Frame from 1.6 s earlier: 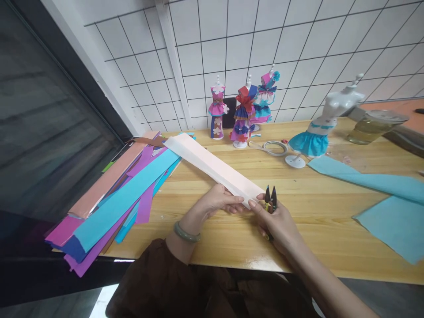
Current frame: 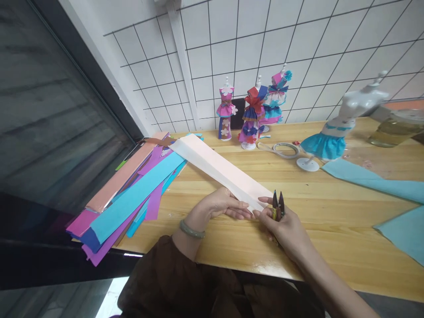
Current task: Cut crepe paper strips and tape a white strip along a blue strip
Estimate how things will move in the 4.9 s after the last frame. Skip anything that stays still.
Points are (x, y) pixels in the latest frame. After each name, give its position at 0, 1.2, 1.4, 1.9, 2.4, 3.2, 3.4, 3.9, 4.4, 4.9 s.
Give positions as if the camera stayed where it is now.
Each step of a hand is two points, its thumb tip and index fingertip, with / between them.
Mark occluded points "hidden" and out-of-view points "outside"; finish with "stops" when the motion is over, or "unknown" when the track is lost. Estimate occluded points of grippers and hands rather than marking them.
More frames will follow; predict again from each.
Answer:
black and yellow snips: (278, 212) (273, 234) (272, 233) (267, 231) (266, 229) (265, 227) (264, 225) (262, 224) (263, 222) (261, 219)
right hand: (257, 210)/(260, 201) (265, 216)/(259, 227) (264, 215)/(256, 225) (262, 214)/(254, 225) (260, 214)/(255, 226) (257, 213)/(255, 225) (255, 210)/(254, 223) (254, 209)/(253, 223) (255, 209)/(255, 222) (251, 206)/(252, 221)

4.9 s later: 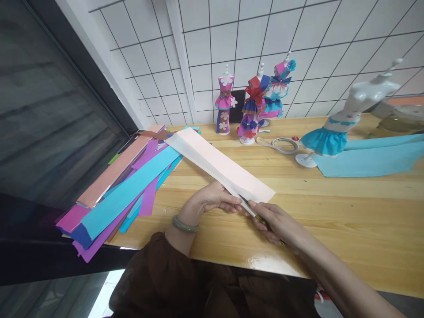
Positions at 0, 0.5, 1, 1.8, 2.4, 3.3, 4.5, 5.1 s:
black and yellow snips: (258, 216) (256, 214) (255, 213) (253, 209) (248, 204) (247, 201) (243, 198) (243, 196)
left hand: (243, 204)/(246, 201) (243, 204)/(245, 202) (243, 204)/(246, 201) (235, 195)/(237, 192) (236, 196)/(239, 193) (238, 196)/(240, 194) (233, 192)/(234, 187) (232, 192)/(234, 188)
right hand: (249, 202)/(249, 218) (248, 202)/(255, 220) (245, 200)/(249, 215) (245, 198)/(247, 212) (242, 193)/(243, 209) (241, 193)/(243, 208) (234, 187)/(239, 202) (235, 188)/(239, 204)

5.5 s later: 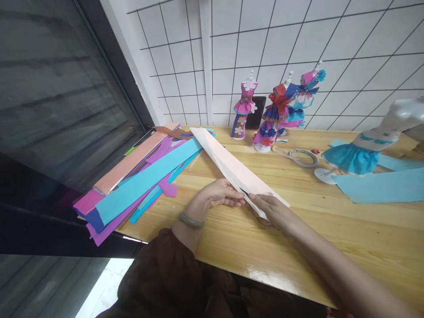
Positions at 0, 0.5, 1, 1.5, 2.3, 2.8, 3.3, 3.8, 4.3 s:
pale pinkish-white crepe paper sheet: (235, 169) (234, 171) (238, 175) (246, 176) (253, 176) (252, 178) stops
black and yellow snips: (256, 203) (263, 208) (288, 184) (286, 182) (266, 202) (260, 206) (258, 208) (267, 198) (270, 195)
left hand: (246, 198)/(247, 195) (246, 199)/(247, 195) (246, 200)/(246, 196) (251, 202)/(250, 198) (257, 206)/(260, 206) (236, 179)/(229, 185) (223, 178)/(222, 181) (232, 179)/(229, 181) (247, 192)/(245, 188)
right hand: (248, 195)/(251, 211) (257, 202)/(259, 219) (278, 191)/(282, 194) (280, 190)/(278, 185) (258, 208)/(260, 205) (255, 212)/(257, 212) (254, 214)/(252, 211) (258, 202)/(259, 204) (262, 194)/(259, 198)

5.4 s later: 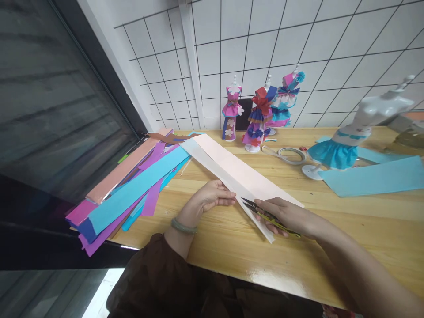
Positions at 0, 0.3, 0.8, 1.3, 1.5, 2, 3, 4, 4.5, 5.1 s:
black and yellow snips: (264, 214) (263, 212) (256, 211) (252, 207) (252, 207) (251, 207) (249, 203) (246, 201) (243, 198) (243, 198)
right hand: (256, 200)/(261, 222) (253, 199)/(260, 221) (249, 197)/(260, 223) (246, 196)/(250, 217) (245, 197)/(251, 217) (245, 197)/(251, 216) (242, 193)/(249, 212) (240, 193)/(245, 212) (237, 190)/(244, 209) (236, 190)/(242, 208)

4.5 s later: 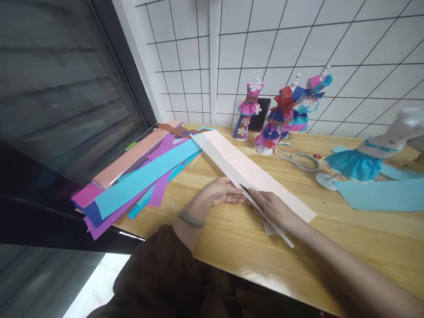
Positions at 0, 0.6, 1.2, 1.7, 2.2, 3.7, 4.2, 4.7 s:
black and yellow snips: (256, 199) (256, 199) (253, 197) (252, 195) (251, 195) (245, 190) stops
left hand: (246, 193)/(246, 186) (245, 191)/(244, 186) (241, 189)/(240, 183) (240, 189)/(241, 183) (236, 185)/(235, 180) (233, 184)/(233, 178) (233, 184)/(233, 178) (231, 182)/(229, 176)
right hand: (250, 190)/(255, 210) (249, 190)/(253, 209) (246, 186)/(249, 206) (243, 186)/(248, 205) (244, 186)/(248, 205) (238, 181)/(243, 199) (238, 181)/(241, 197) (236, 180)/(240, 197)

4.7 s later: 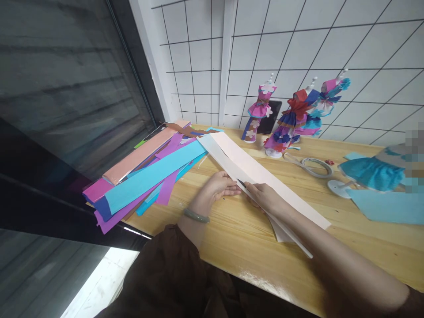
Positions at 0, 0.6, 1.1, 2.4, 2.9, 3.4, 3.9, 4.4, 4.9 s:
black and yellow snips: (252, 192) (249, 190) (249, 190) (247, 188) (248, 188) (242, 184) stops
left hand: (240, 184)/(238, 178) (238, 185)/(238, 179) (236, 182)/(235, 177) (232, 180)/(231, 175) (232, 181)/(230, 175) (232, 181)/(231, 176) (233, 182)/(231, 176) (232, 181)/(232, 177) (223, 170)/(228, 175)
right hand: (245, 182)/(248, 200) (243, 181)/(246, 197) (242, 181)/(246, 197) (239, 180)/(243, 196) (241, 180)/(242, 197) (235, 176)/(237, 193) stops

